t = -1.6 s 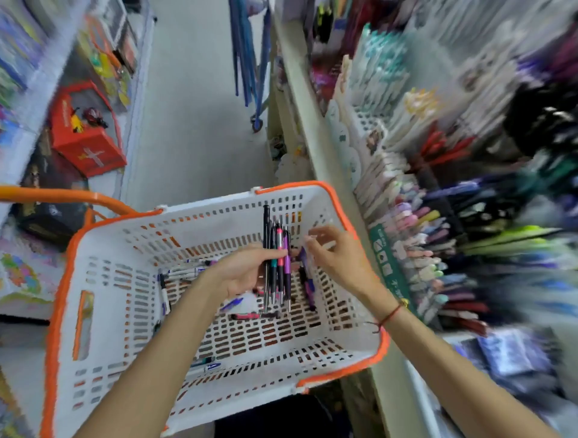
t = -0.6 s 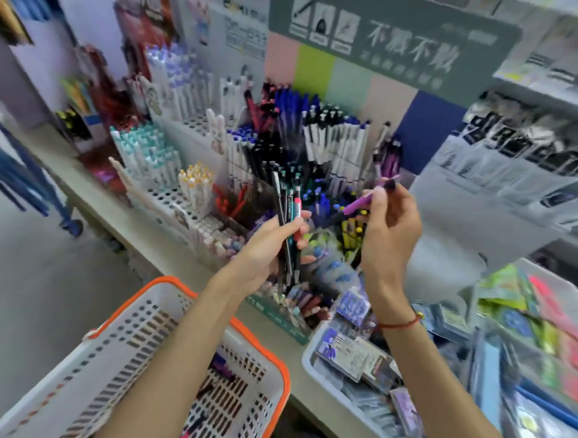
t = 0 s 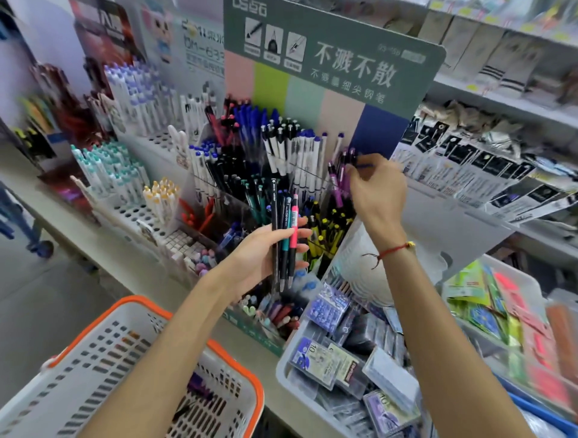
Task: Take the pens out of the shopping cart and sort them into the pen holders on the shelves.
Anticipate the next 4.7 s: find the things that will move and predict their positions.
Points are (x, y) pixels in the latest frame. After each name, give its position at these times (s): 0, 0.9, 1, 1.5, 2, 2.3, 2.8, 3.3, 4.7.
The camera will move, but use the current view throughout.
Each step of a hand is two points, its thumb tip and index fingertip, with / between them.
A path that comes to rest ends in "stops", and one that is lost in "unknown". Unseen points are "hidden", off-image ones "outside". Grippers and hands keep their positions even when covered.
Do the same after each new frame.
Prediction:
pink pen with black grip: (294, 237) (275, 152) (263, 120) (223, 114) (222, 121) hidden hidden hidden hidden
teal pen with black grip: (285, 242) (225, 215) (219, 210) (206, 205) (201, 205) (197, 205) (214, 201) (276, 175) (248, 204)
slim black pen: (276, 235) (218, 213) (211, 208) (199, 201) (195, 202) (190, 202) (205, 206) (212, 215) (236, 177)
black pen with silver clip: (274, 232) (213, 209) (206, 204) (193, 197) (190, 199) (185, 198) (199, 203) (207, 213) (189, 204)
left hand: (295, 228)/(310, 222) (232, 196)/(244, 184) (224, 192)/(236, 180) (209, 188)/(223, 177) (205, 187)/(219, 175) (200, 188)/(216, 176) (218, 207)/(232, 199) (223, 208)/(238, 197) (188, 197)/(211, 194)
right hand: (351, 161)/(354, 158) (295, 133)/(294, 128) (287, 112)/(287, 104) (225, 90)/(233, 80) (226, 106)/(232, 94) (218, 113)/(229, 106) (208, 173)/(211, 179) (287, 154)/(285, 149) (235, 158)/(240, 154)

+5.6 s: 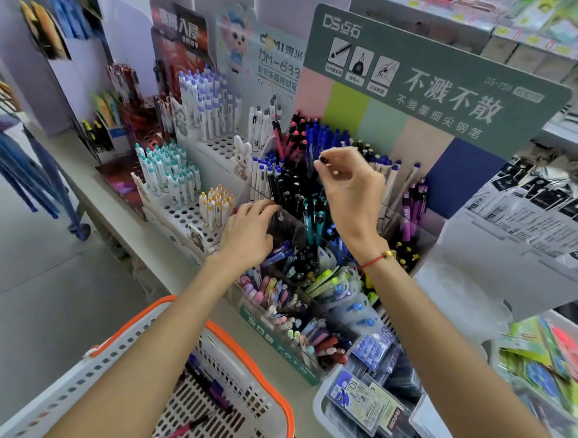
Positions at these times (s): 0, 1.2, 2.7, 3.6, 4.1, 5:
pink pen with black grip: hidden outside outside outside (133, 414) (137, 411)
pink pen with black grip: (187, 427) (187, 427) outside outside (156, 384) (163, 374)
left hand: (264, 232)/(278, 199) outside outside outside outside outside
right hand: (319, 162)/(324, 155) (177, 426)/(183, 431) outside outside (117, 437)/outside outside

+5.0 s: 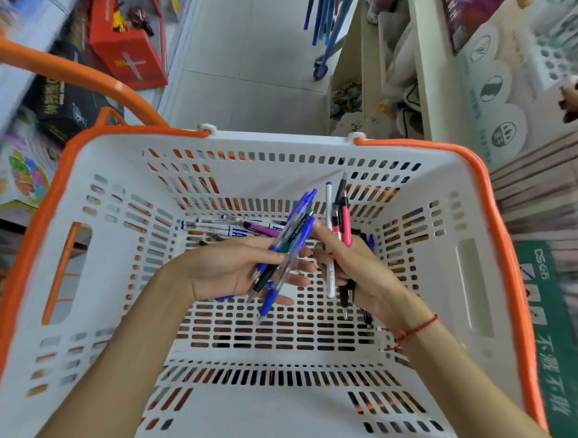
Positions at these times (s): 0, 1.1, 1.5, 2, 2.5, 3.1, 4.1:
pink pen with black grip: (346, 230) (354, 228) (344, 233) (321, 252) (323, 249) (320, 247) (339, 246)
pink pen with black grip: (338, 226) (347, 226) (337, 231) (313, 251) (316, 246) (316, 265) (331, 246)
white pen with blue markings: (330, 240) (339, 236) (330, 243) (307, 280) (286, 242) (248, 234) (254, 280)
teal pen with black grip: hidden hidden hidden hidden hidden (299, 236) (285, 280)
teal pen with black grip: (282, 250) (295, 254) (295, 257) (262, 232) (247, 223) (230, 214) hidden
clear blue pen: (286, 266) (299, 260) (292, 264) (267, 232) (252, 218) (237, 221) (267, 252)
clear blue pen: (286, 235) (287, 250) (288, 255) (256, 225) (241, 218) (222, 209) (263, 243)
left hand: (290, 260)/(314, 257) (290, 279)/(318, 279) (318, 266)/(306, 277) (297, 232)/(292, 238) (274, 221)/(279, 228) (261, 207)/(264, 222) (293, 262)/(300, 284)
right hand: (312, 218)/(294, 239) (305, 229)/(314, 248) (300, 238)/(310, 254) (281, 260)/(286, 275) (293, 242)/(286, 264) (294, 260)/(287, 258) (295, 260)/(300, 265)

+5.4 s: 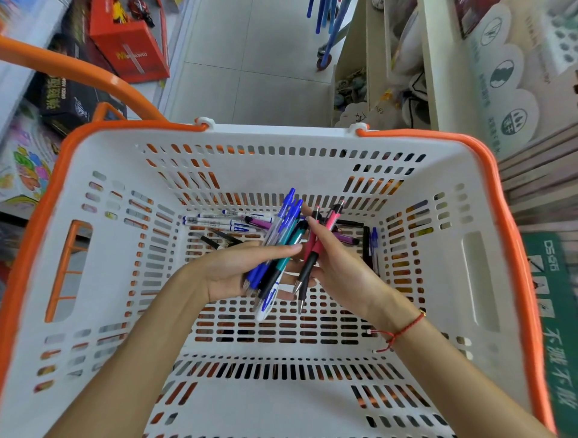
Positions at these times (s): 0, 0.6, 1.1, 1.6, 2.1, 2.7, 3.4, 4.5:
pink pen with black grip: (321, 244) (311, 256) (347, 267) (549, 222) outside hidden hidden hidden
pink pen with black grip: (310, 248) (301, 274) (331, 279) (531, 235) outside hidden hidden hidden
white pen with blue markings: (275, 280) (289, 310) (312, 307) (500, 257) outside outside outside hidden
teal pen with black grip: (284, 257) (290, 274) (321, 269) (511, 223) outside hidden outside hidden
teal pen with black grip: (277, 253) (284, 269) (313, 262) (509, 206) outside hidden hidden hidden
clear blue pen: (275, 246) (282, 257) (313, 254) (508, 194) outside hidden hidden hidden
clear blue pen: (270, 238) (276, 251) (305, 244) (496, 178) outside hidden outside hidden
left hand: (305, 252)/(310, 261) (308, 275)/(327, 283) (347, 284)/(357, 281) (569, 231)/outside unknown
right hand: (304, 219)/(288, 214) (288, 249)/(282, 228) (334, 249)/(320, 252) (549, 193)/(573, 151) unknown

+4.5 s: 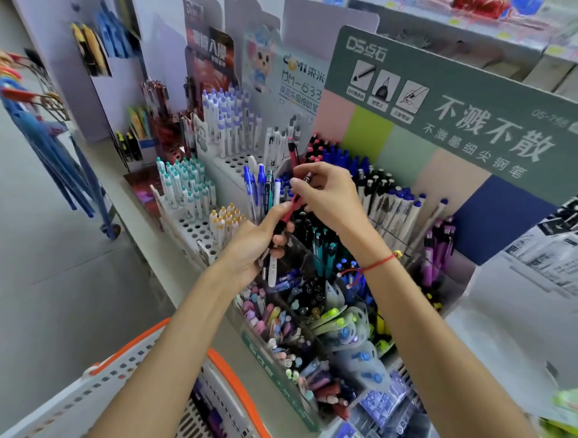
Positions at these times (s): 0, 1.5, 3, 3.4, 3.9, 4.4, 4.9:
white pen with blue markings: (275, 237) (279, 243) (416, 242) hidden hidden hidden hidden
teal pen with black grip: (268, 210) (278, 225) (346, 277) (359, 280) (364, 232) (337, 262) hidden
teal pen with black grip: hidden (272, 220) (338, 281) (346, 281) (288, 263) (301, 270) (378, 233)
clear blue pen: (262, 208) (265, 220) (333, 265) (342, 267) (282, 251) (291, 262) (282, 259)
clear blue pen: (253, 208) (256, 218) (327, 259) (333, 260) (275, 247) (284, 259) (275, 257)
left hand: (291, 200)/(299, 206) (294, 213)/(303, 220) (357, 258)/(368, 265) (365, 264)/(377, 272) (292, 245)/(307, 249) (310, 253)/(324, 253) (299, 248)/(316, 245)
right hand: (292, 179)/(294, 171) (297, 183)/(297, 184) (430, 213)/(432, 209) (383, 239)/(378, 237) (382, 216)/(392, 201) (340, 239)/(341, 235) (416, 209)/(411, 201)

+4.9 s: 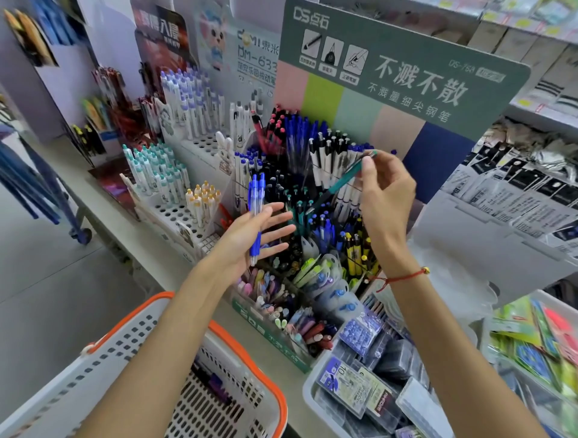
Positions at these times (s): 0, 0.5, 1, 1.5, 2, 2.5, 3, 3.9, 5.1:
teal pen with black grip: (339, 184) (314, 203) hidden hidden hidden hidden hidden hidden hidden
clear blue pen: (258, 219) (261, 221) (281, 212) (329, 117) (303, 143) hidden hidden hidden hidden
clear blue pen: (252, 219) (255, 219) (271, 210) (262, 182) (258, 180) (291, 158) (311, 138) hidden hidden
left hand: (272, 207)/(287, 204) (268, 207)/(269, 217) (287, 203)/(300, 203) (274, 176)/(287, 174) (253, 175)/(277, 175) (290, 164)/(296, 152) (274, 163)/(288, 140) (230, 172)/(240, 156) outside
right hand: (367, 158)/(363, 152) (318, 184)/(321, 178) (305, 170)/(301, 182) (340, 101)/(353, 91) (291, 139)/(310, 137) (295, 130)/(291, 137) (311, 113)/(314, 106) (263, 162)/(263, 149) outside

